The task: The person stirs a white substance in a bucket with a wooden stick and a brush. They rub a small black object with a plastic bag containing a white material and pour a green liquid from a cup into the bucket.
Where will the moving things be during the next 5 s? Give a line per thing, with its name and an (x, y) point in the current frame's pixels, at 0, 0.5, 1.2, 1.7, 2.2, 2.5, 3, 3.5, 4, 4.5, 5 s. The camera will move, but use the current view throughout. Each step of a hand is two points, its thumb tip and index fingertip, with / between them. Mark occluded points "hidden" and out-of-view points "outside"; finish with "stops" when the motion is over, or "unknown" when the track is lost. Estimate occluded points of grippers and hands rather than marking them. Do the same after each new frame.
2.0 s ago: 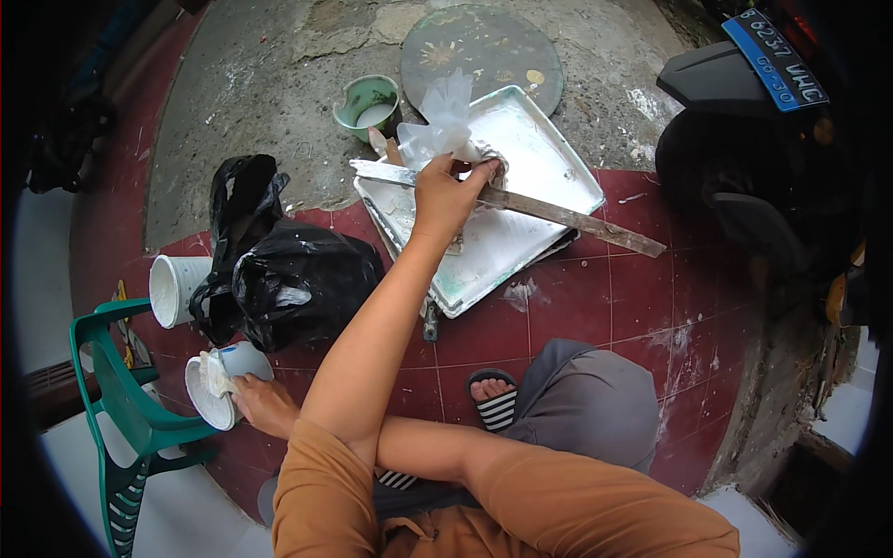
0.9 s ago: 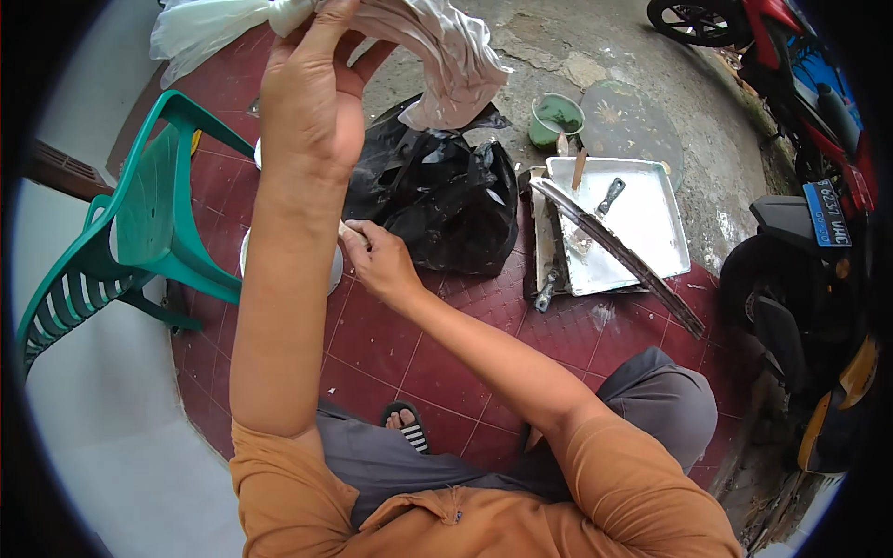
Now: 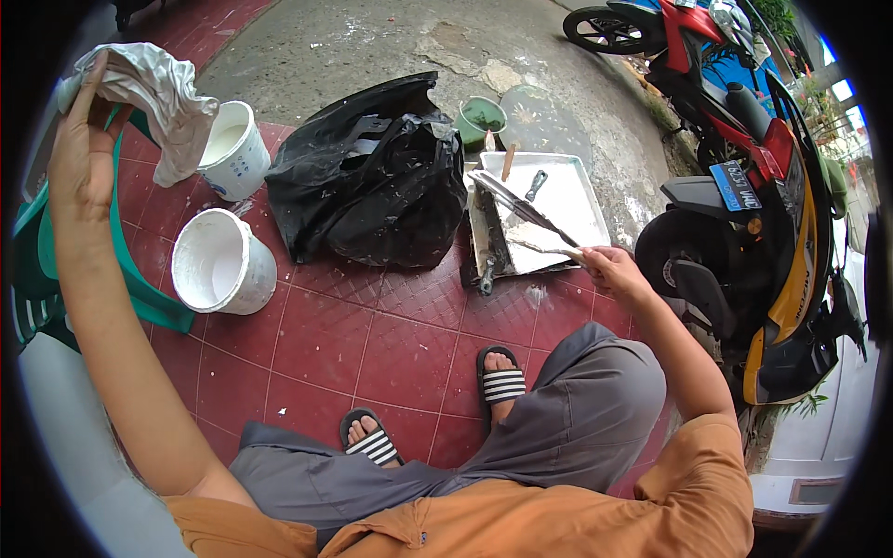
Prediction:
knotted plastic bag of white material: (154, 91) (156, 145) (184, 205) (188, 207) (215, 252) (237, 265) (256, 268) (255, 266) (265, 264) stops
left hand: (98, 75)/(106, 66) (119, 121)/(117, 113) (179, 198)/(168, 188) (176, 207)/(172, 199) (215, 282)/(193, 273) (249, 310)/(235, 302) (274, 317)/(268, 310) (236, 271)/(252, 259) (240, 271)/(254, 259) (233, 277)/(241, 261) (239, 271)/(244, 256)
right hand: (586, 250)/(580, 261) (561, 264)/(558, 265) (214, 228)/(234, 190) (221, 189)/(230, 177) (239, 218)/(240, 204) (249, 231)/(249, 214) (251, 245)/(270, 222) (258, 238)/(260, 226) (271, 214)/(285, 217) (287, 182)/(281, 199) (264, 212)/(275, 210)

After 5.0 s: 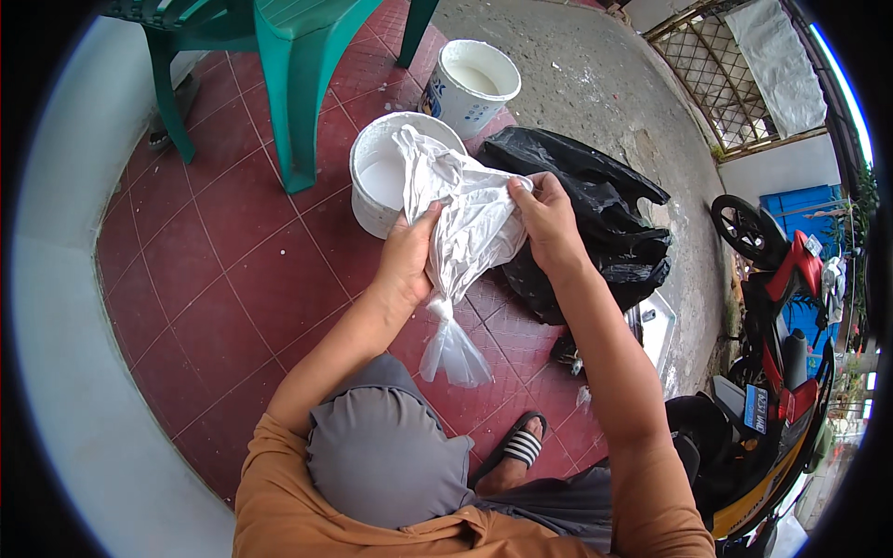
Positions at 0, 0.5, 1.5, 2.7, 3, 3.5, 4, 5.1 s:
knotted plastic bag of white material: (463, 213) (452, 210) (455, 204) (449, 204) (458, 201) (453, 202) (456, 205) (441, 212)
left hand: (439, 201)/(445, 191) (437, 204)/(443, 192) (442, 219)/(452, 218) (478, 225)/(483, 233) (481, 238)/(487, 243) (480, 248)/(487, 250) (476, 250)/(481, 249) (433, 223)/(438, 225)
right hand: (506, 179)/(509, 184) (487, 199)/(484, 190) (495, 201)/(481, 205) (509, 226)/(490, 217) (456, 228)/(460, 244) (445, 237)/(444, 254) (460, 232)/(457, 242) (456, 220)/(458, 207)

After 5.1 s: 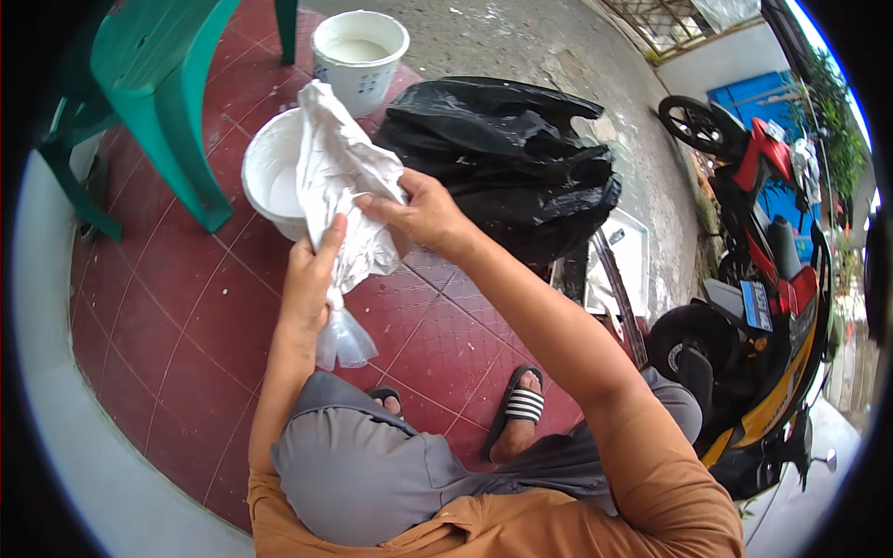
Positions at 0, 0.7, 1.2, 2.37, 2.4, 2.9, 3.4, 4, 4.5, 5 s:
knotted plastic bag of white material: (346, 202) (347, 207) (341, 208) (433, 304) (439, 305) (435, 278) stops
black-handled putty knife: (614, 240) (614, 240) (614, 240) (612, 237) (594, 251) (446, 319) (404, 299) (410, 303) (405, 289) (410, 303)
left hand: (339, 217)/(351, 215) (332, 242)/(326, 195) (330, 242)/(318, 200) (418, 324)/(424, 291) (423, 320)/(430, 289) (410, 281)/(409, 252) (383, 324)/(388, 300) (387, 322)/(390, 300) stops
right hand: (362, 205)/(365, 189) (465, 212)/(464, 200) (608, 238)/(612, 259) (617, 253)/(605, 243) (602, 269)/(594, 256) (457, 328)/(463, 314) (420, 312)/(411, 288) (414, 309)/(423, 301) (412, 297)/(417, 289) (416, 310)/(421, 301)

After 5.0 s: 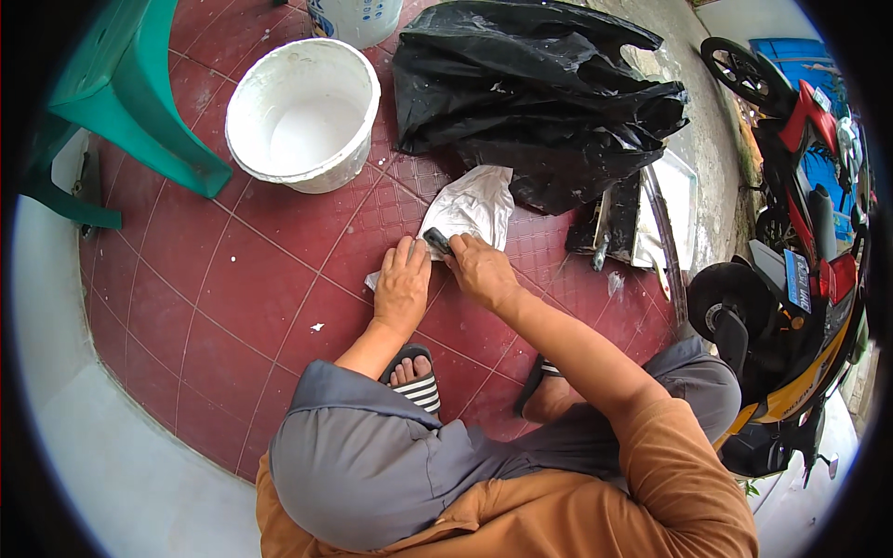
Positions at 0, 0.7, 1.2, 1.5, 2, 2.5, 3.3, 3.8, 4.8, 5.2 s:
black-handled putty knife: (442, 244) (470, 225) (479, 227) (448, 238) (442, 229) (444, 200) (458, 212) (463, 242) (474, 256) (478, 243)
left hand: (424, 270)/(424, 250) (426, 267)/(425, 247) (428, 273)/(434, 248) (431, 272)/(434, 247) (432, 272)/(435, 249) (427, 278)/(432, 254) (431, 279)/(440, 251) (442, 276)/(447, 248) stops
right hand: (448, 258)/(455, 247) (476, 241)/(484, 233) (482, 240)/(492, 235) (456, 253)/(462, 235) (445, 240)/(449, 225) (451, 213)/(456, 203) (468, 227)/(470, 217) (472, 251)/(475, 237) (480, 268)/(482, 256) (485, 258)/(491, 249)

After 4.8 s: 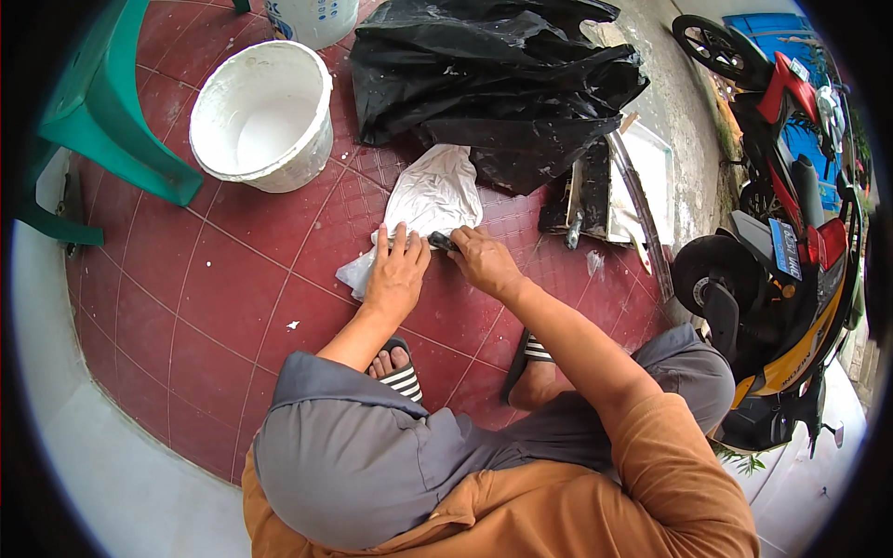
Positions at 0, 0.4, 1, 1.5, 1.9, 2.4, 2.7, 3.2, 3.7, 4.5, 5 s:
black-handled putty knife: (445, 243) (447, 229) (432, 248) (435, 235) (458, 212) (456, 219) (456, 201) (444, 218) (439, 187) (462, 204) (456, 205)
left hand: (419, 270)/(421, 239) (417, 270)/(421, 240) (415, 272)/(416, 243) (419, 274)/(421, 244) (426, 277)/(430, 243) (435, 275)/(439, 235) (434, 279)/(436, 239) (432, 273)/(431, 254) (427, 280)/(431, 254) (430, 266)/(436, 241) (429, 228)/(431, 214)
right hand: (451, 254)/(453, 242) (456, 244)/(462, 234) (437, 262)/(447, 254) (447, 248)/(450, 237) (472, 220)/(470, 210) (467, 226)/(466, 216) (466, 213)/(469, 201) (455, 226)/(454, 211) (447, 201)/(450, 192) (472, 216)/(474, 203) (463, 219)/(466, 204)

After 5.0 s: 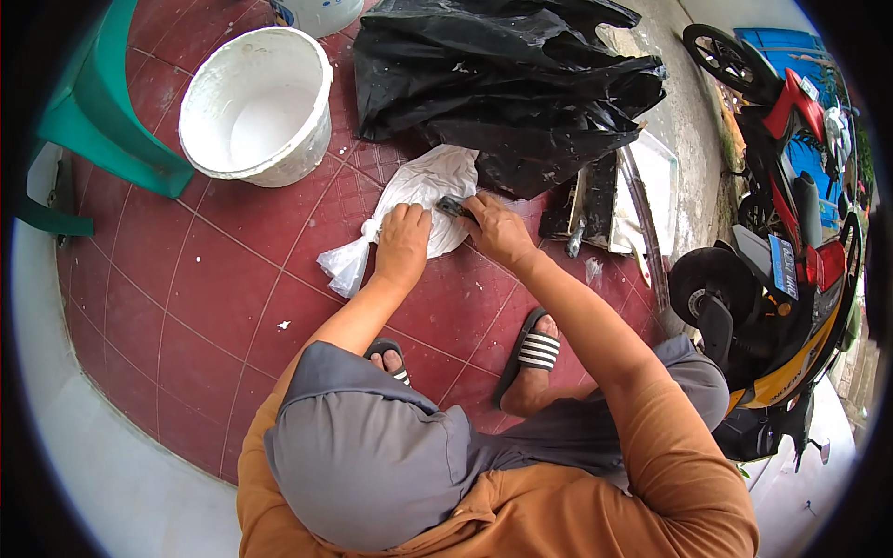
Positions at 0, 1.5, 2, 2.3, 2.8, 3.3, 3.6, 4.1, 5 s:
knotted plastic bag of white material: (426, 197) (416, 206) (416, 208) (421, 216) (422, 209) (419, 214) (420, 212) (424, 214) (433, 239)
black-handled putty knife: (455, 208) (412, 192) (415, 186) (435, 205) (458, 231) (457, 222) (461, 214) (532, 202) hidden
left hand: (426, 230)/(429, 216) (416, 243)/(420, 235) (416, 248)/(418, 239) (417, 259)/(417, 253) (427, 257)/(424, 245) (426, 266)/(426, 259) (426, 265)/(427, 259) (421, 247)/(412, 233) (409, 239)/(399, 230)
right hand: (462, 222)/(465, 207) (426, 200)/(434, 190) (428, 195)/(434, 182) (445, 218)/(449, 209) (465, 242)/(469, 230) (468, 232)/(473, 220) (468, 226)/(474, 216) (540, 216)/(549, 205) (652, 174)/(660, 178)

